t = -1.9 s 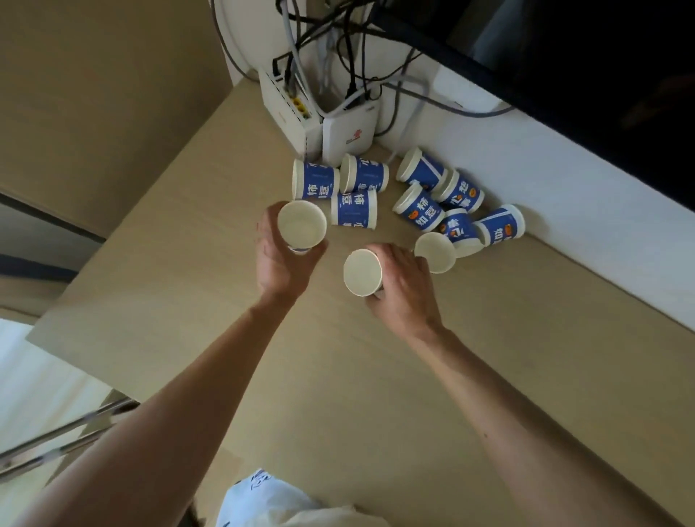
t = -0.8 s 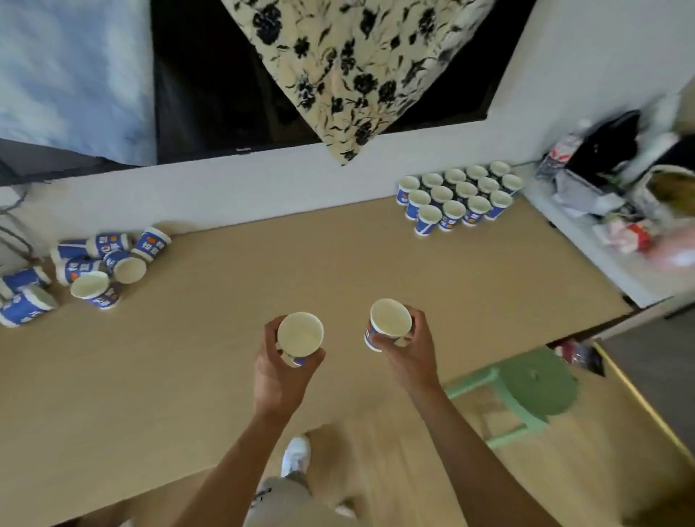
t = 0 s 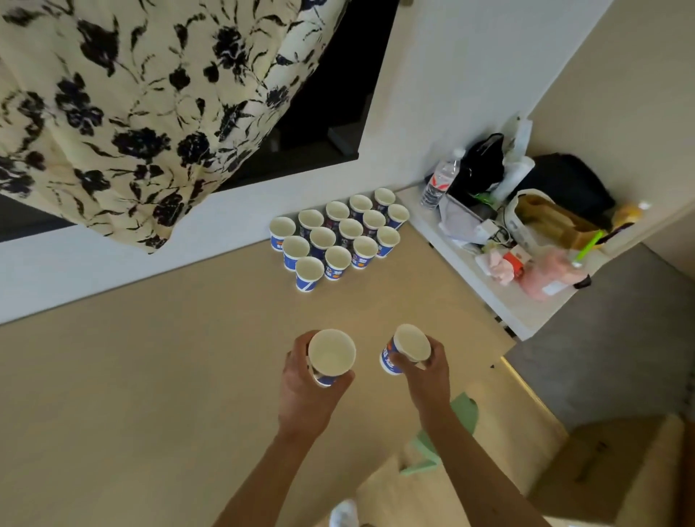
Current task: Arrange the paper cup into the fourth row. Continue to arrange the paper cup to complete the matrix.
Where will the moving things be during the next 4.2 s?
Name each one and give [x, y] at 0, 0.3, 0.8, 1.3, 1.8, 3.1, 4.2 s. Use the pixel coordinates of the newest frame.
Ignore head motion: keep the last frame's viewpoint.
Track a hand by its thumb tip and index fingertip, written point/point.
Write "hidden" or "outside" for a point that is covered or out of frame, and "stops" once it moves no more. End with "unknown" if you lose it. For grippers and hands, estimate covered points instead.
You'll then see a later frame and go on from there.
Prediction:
blue and white paper cup: [406, 348] [415, 304] [414, 249] [403, 240] stops
blue and white paper cup: [330, 356] [364, 318] [418, 276] [424, 276] [412, 282] [331, 292] [340, 301]
left hand: [350, 375]/[323, 338] [378, 341]/[353, 308] [418, 307]/[397, 279] [420, 312]/[400, 283] [409, 311]/[387, 287] [368, 342]/[326, 329] [290, 430]/[245, 438]
right hand: [389, 358]/[414, 340] [406, 307]/[423, 295] [415, 249]/[426, 238] [404, 243]/[414, 230] [415, 263]/[429, 247] [325, 314]/[325, 291] [311, 379]/[313, 348]

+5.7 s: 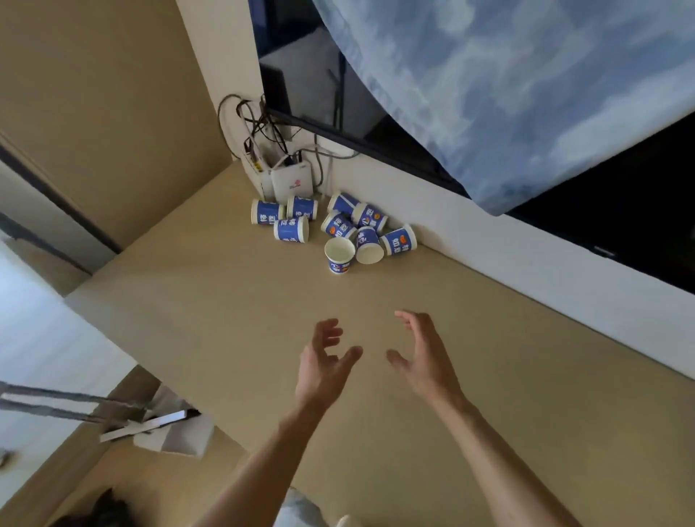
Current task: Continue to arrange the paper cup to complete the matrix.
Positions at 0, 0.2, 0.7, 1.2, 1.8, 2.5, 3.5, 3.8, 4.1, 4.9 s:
blue and white paper cup: [340, 255] [340, 255] [341, 252] [302, 280] [304, 315] [474, 522] outside outside outside outside
blue and white paper cup: [368, 246] [368, 246] [364, 250] [365, 285] [376, 316] outside outside outside outside outside
left hand: [358, 348]/[339, 323] [341, 300]/[319, 277] [351, 263]/[332, 241] [314, 290]/[296, 265] [316, 331]/[299, 299] outside/[481, 503] outside outside outside outside
right hand: [389, 356]/[396, 316] [382, 298]/[382, 263] [370, 267]/[357, 238] [377, 283]/[364, 270] [362, 334]/[381, 307] outside outside outside outside outside

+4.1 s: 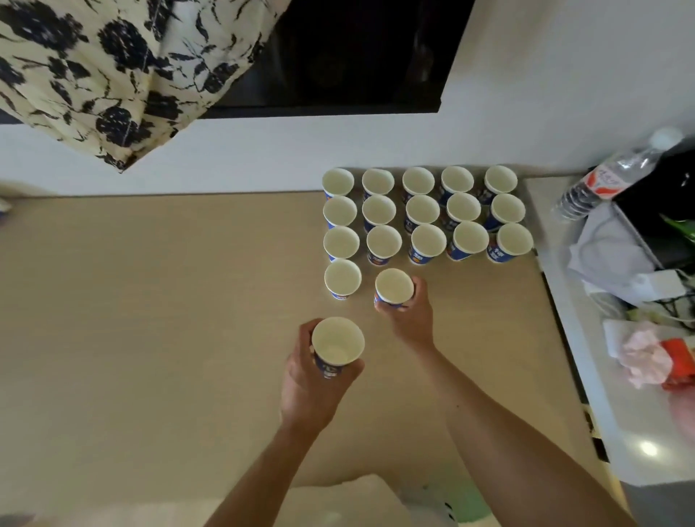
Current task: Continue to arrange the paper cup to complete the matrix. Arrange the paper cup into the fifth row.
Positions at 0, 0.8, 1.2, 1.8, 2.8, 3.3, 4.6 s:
blue and white paper cup: [337, 346] [371, 327] [428, 315] [434, 280] stops
left hand: [361, 364]/[329, 326] [389, 349]/[361, 309] [441, 340]/[416, 292] [395, 351]/[365, 313] [270, 380]/[242, 358] outside outside
right hand: [377, 300]/[401, 282] [397, 333]/[411, 299] [416, 343]/[423, 300] [415, 296]/[437, 275] [348, 358]/[372, 329] [51, 478]/[82, 422] outside

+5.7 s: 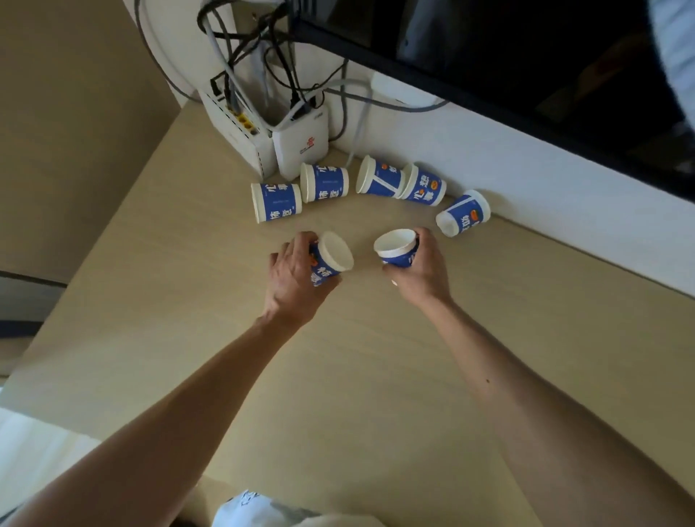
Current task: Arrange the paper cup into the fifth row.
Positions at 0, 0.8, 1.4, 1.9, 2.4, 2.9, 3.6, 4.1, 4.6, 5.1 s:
blue and white paper cup: [329, 259] outside outside outside outside outside outside outside outside outside
blue and white paper cup: [397, 248] outside outside outside outside outside stops
left hand: [339, 280]/[315, 241] outside outside outside outside outside outside outside outside outside
right hand: [382, 266]/[407, 237] outside outside outside outside outside outside outside outside outside

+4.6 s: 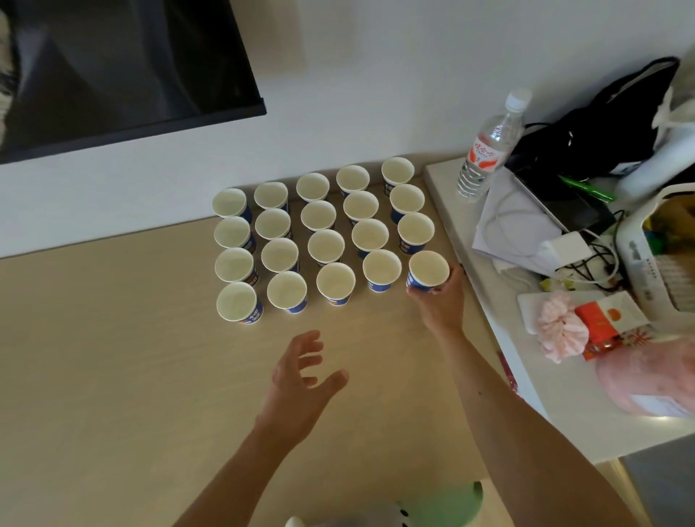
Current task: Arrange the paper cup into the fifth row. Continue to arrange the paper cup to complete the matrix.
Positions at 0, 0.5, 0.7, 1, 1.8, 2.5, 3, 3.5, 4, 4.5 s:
left hand: [346, 371]/[322, 333] [312, 374]/[290, 344] [295, 374]/[269, 345] [181, 402]/[150, 379] outside outside outside outside outside outside
right hand: [404, 286]/[435, 268] [405, 290]/[437, 264] [414, 321]/[449, 301] [330, 360]/[362, 334] outside outside outside outside outside outside

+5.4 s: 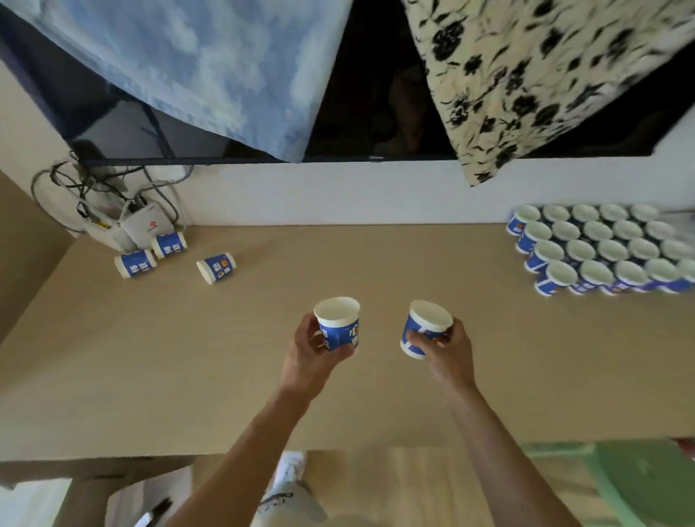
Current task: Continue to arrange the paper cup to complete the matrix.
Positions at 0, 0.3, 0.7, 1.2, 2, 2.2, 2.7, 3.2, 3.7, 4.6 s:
blue and white paper cup: [338, 323] [429, 325] [535, 320] [570, 322] [586, 325] [585, 325] [603, 316] [657, 292] [611, 302] [610, 301]
blue and white paper cup: [425, 328] [520, 345] [609, 344] [607, 314] [579, 300] stops
left hand: [356, 351]/[336, 320] [447, 356]/[423, 320] [553, 346]/[526, 313] [585, 345]/[562, 313] [605, 343]/[578, 318] [604, 343]/[576, 318] [621, 333]/[591, 309] [661, 320]/[627, 288] [628, 339]/[600, 312] [598, 331]/[566, 315]
right hand: [409, 336]/[429, 318] [502, 352]/[519, 335] [591, 355]/[613, 339] [589, 328]/[605, 310] [567, 314]/[573, 296] [566, 312]/[574, 295] [611, 323]/[609, 305] [653, 303]/[648, 286] [601, 313]/[610, 299] [611, 341]/[622, 326]

